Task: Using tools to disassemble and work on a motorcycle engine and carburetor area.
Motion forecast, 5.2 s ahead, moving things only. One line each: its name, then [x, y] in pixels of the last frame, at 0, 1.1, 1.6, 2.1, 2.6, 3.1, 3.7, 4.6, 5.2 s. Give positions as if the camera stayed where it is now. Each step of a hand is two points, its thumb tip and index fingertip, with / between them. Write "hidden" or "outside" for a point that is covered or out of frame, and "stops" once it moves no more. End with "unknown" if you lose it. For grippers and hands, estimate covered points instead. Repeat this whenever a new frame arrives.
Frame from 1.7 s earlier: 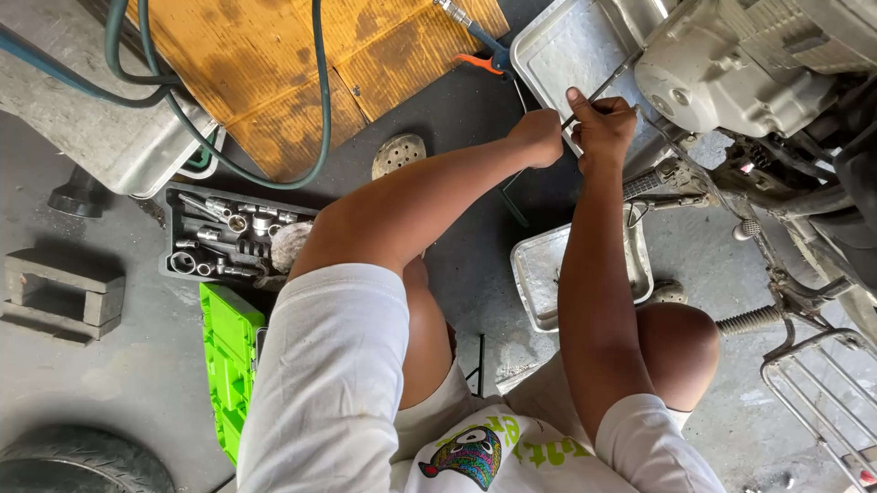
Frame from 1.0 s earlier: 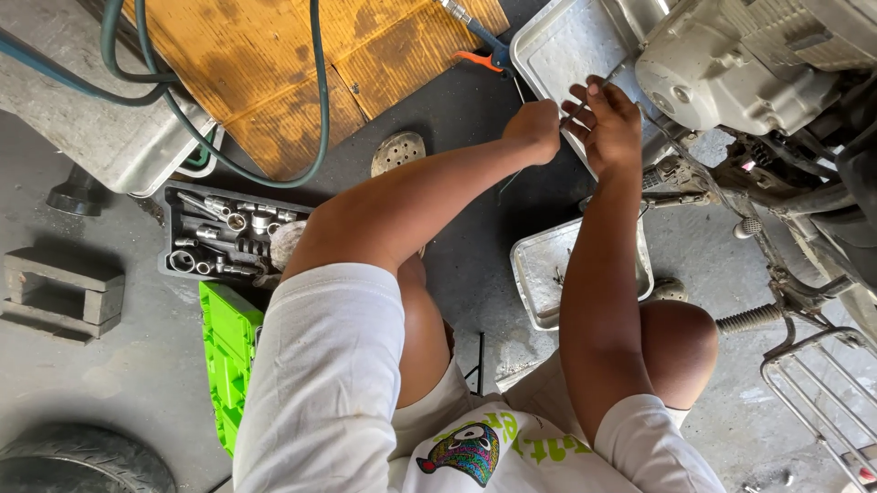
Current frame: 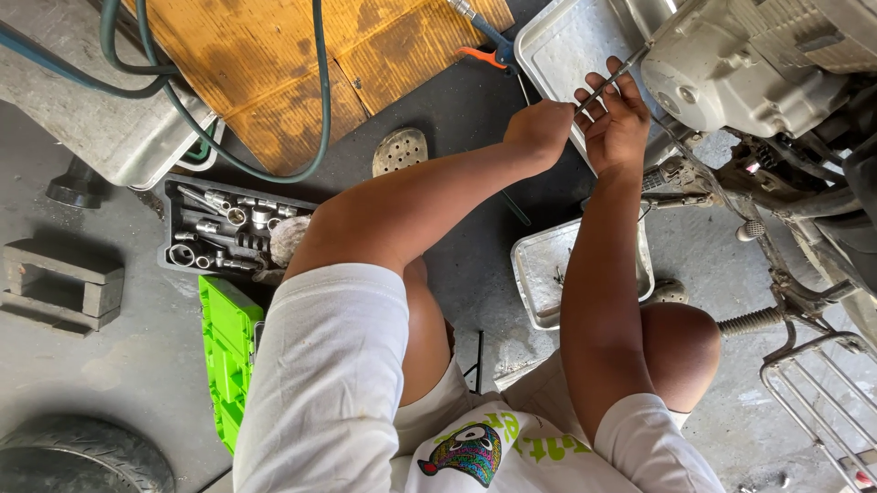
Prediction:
T-handle socket wrench: [573, 115] [563, 113] [564, 110] [562, 110] [560, 113] [561, 110] [560, 109] [483, 204] [513, 157]
small engine cover bolt: hidden hidden hidden hidden hidden hidden [633, 37] [563, 217] hidden
left hand: [556, 116]/[556, 137] [551, 134]/[548, 120] [553, 135]/[544, 127] [558, 136]/[553, 129] [546, 130]/[549, 121] [553, 127]/[547, 117] [555, 121]/[553, 117] [496, 209]/[487, 209] [502, 178]/[493, 181]
right hand: [606, 86]/[608, 62] [593, 85]/[585, 76] [573, 74]/[590, 91] [570, 72]/[595, 96] [590, 87]/[586, 65] [597, 68]/[596, 71] [611, 60]/[625, 38] [556, 220]/[555, 223] [592, 148]/[597, 125]

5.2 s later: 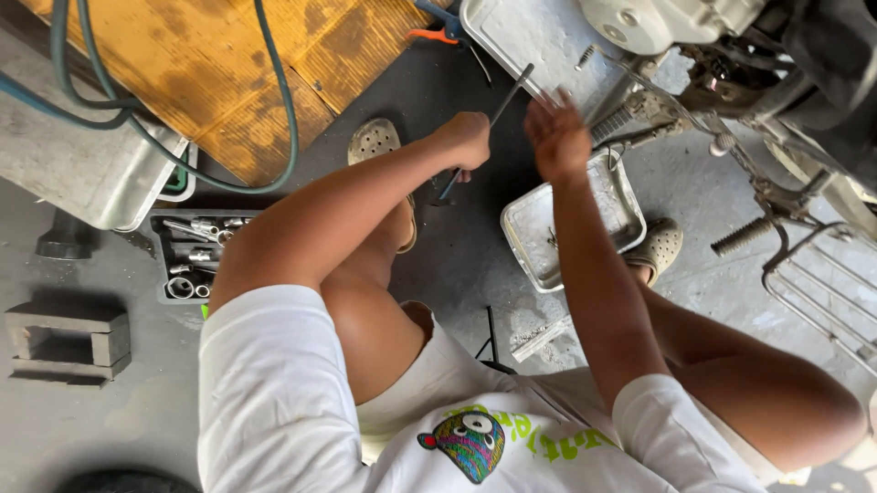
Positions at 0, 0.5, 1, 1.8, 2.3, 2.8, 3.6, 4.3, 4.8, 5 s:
T-handle socket wrench: [485, 133] [492, 106] [516, 91] [529, 92] [532, 92] [511, 104] [526, 102] [533, 98] [536, 99] [540, 106]
left hand: [478, 154]/[470, 160] [490, 115]/[485, 119] [518, 104]/[514, 103] [533, 99]/[534, 93] [535, 96]/[534, 102] [496, 141]/[499, 115] [486, 145]/[513, 112] [497, 150]/[501, 154] [524, 144]/[518, 123] [518, 128]/[529, 126]
right hand: [559, 109]/[559, 86] [613, 31]/[588, 19] [567, 29]/[569, 23] [573, 34]/[582, 21] [576, 30]/[573, 18] [560, 33]/[562, 34] [573, 39]/[567, 43] [492, 137]/[481, 168] [473, 167]/[505, 144] [476, 122]/[503, 144]

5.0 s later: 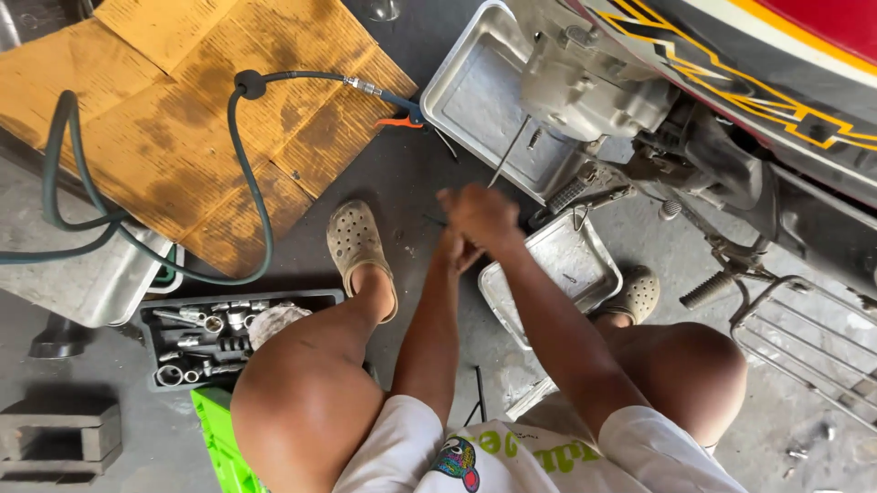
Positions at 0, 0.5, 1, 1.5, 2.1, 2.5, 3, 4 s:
T-handle socket wrench: [497, 173] [478, 171] [478, 168] [473, 167] [474, 157] [478, 160] [489, 157] [489, 163]
left hand: [478, 196]/[491, 190] [431, 185]/[401, 178] [434, 233]/[425, 193] [433, 212]/[462, 218] [438, 212]/[432, 208] [446, 205]/[472, 222] [469, 171]/[454, 164] [491, 161]/[483, 163]
right hand: [438, 194]/[468, 208] [480, 160]/[475, 156] [480, 152]/[476, 149] [484, 149]/[480, 142] [485, 136]/[479, 132] [486, 134]/[479, 127] [487, 134]/[492, 136] [482, 130]/[499, 138]

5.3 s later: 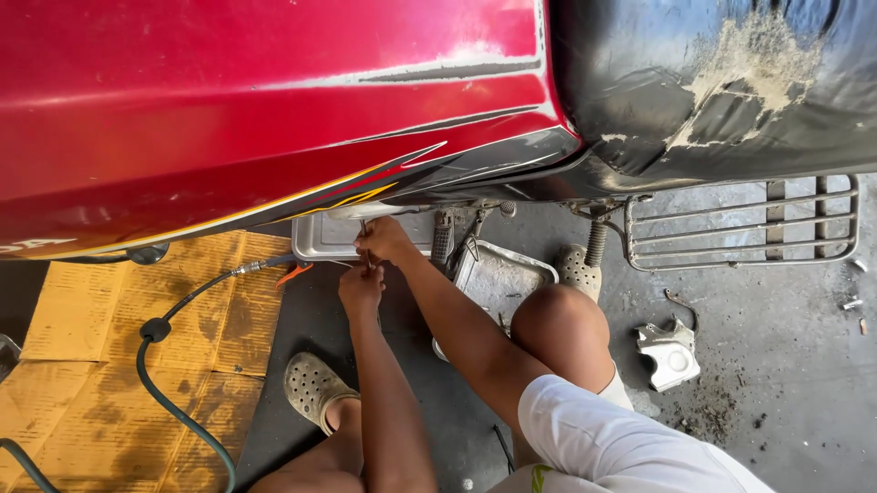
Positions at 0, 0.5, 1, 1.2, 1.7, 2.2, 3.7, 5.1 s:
T-handle socket wrench: [370, 266] [373, 272] [372, 271] [375, 264] [374, 267] [371, 265] [369, 263] [388, 296]
left hand: [380, 271]/[376, 271] [375, 274]/[371, 272] [379, 271]/[376, 270] [384, 271]/[386, 269] [377, 269]/[377, 270] [375, 268]/[373, 268] [368, 263]/[371, 260] [394, 302]/[388, 300]
right hand: [351, 241]/[361, 238] [360, 242]/[352, 237] [359, 229]/[368, 221] [356, 223]/[358, 215] [355, 221]/[357, 214] [352, 229]/[362, 224] [354, 220]/[359, 211] [382, 246]/[388, 243]

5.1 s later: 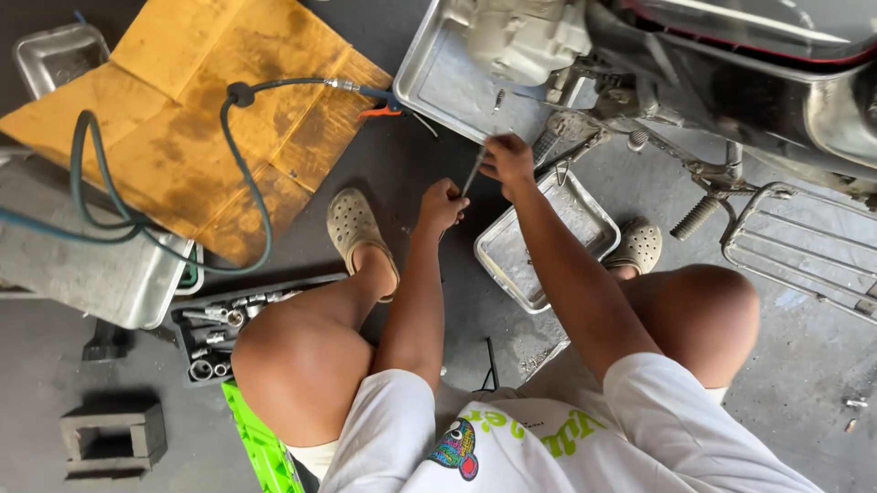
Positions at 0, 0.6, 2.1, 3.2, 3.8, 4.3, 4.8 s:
T-handle socket wrench: [463, 192] [430, 244] [459, 181] [488, 142] [488, 152] [487, 161] [486, 168]
small engine cover bolt: [486, 144] [534, 220] hidden hidden hidden hidden hidden
left hand: [465, 200]/[460, 196] [453, 234]/[449, 236] [465, 182]/[464, 182] [498, 142]/[499, 128] [506, 133]/[511, 129] [498, 200]/[497, 172] [489, 191]/[491, 177]
right hand: [487, 138]/[490, 139] [529, 219]/[538, 214] [484, 89]/[484, 89] [506, 89]/[511, 80] [513, 86]/[512, 84] [508, 96]/[510, 86] [510, 103]/[512, 94]

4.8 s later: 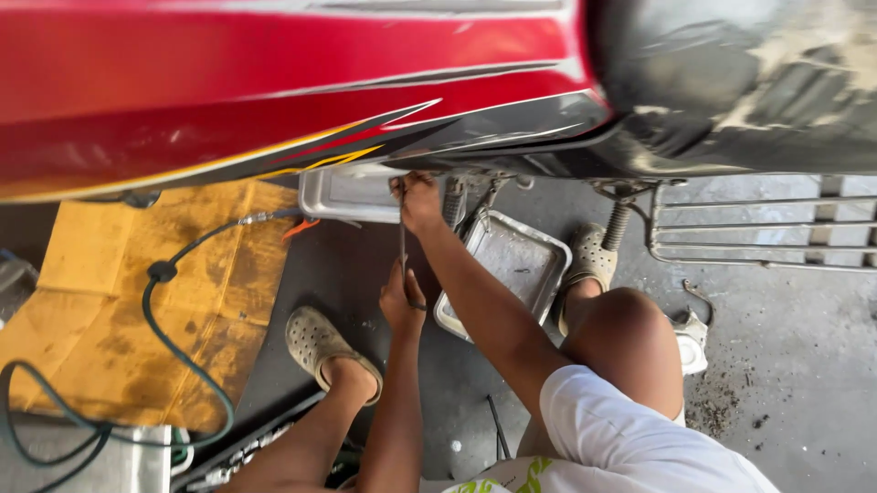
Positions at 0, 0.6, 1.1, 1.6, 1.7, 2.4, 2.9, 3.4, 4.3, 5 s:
T-handle socket wrench: [403, 244] [410, 235] [413, 224] [411, 224] [409, 223] [413, 220] [411, 223] [420, 219] [399, 217] [399, 213]
left hand: [409, 268]/[406, 253] [416, 270]/[408, 248] [429, 278]/[411, 238] [423, 274]/[417, 248] [420, 271]/[409, 239] [430, 268]/[410, 233] [437, 261]/[423, 232] [445, 256]/[441, 234] [402, 254]/[398, 255] [407, 246]/[402, 243]
right hand: [403, 175]/[401, 168] [407, 162]/[401, 159] [406, 256]/[414, 253] [400, 254]/[415, 241] [404, 255]/[418, 241] [405, 260]/[418, 237] [390, 258]/[387, 246] [400, 252]/[406, 254] [394, 216]/[404, 212] [387, 203]/[403, 197]

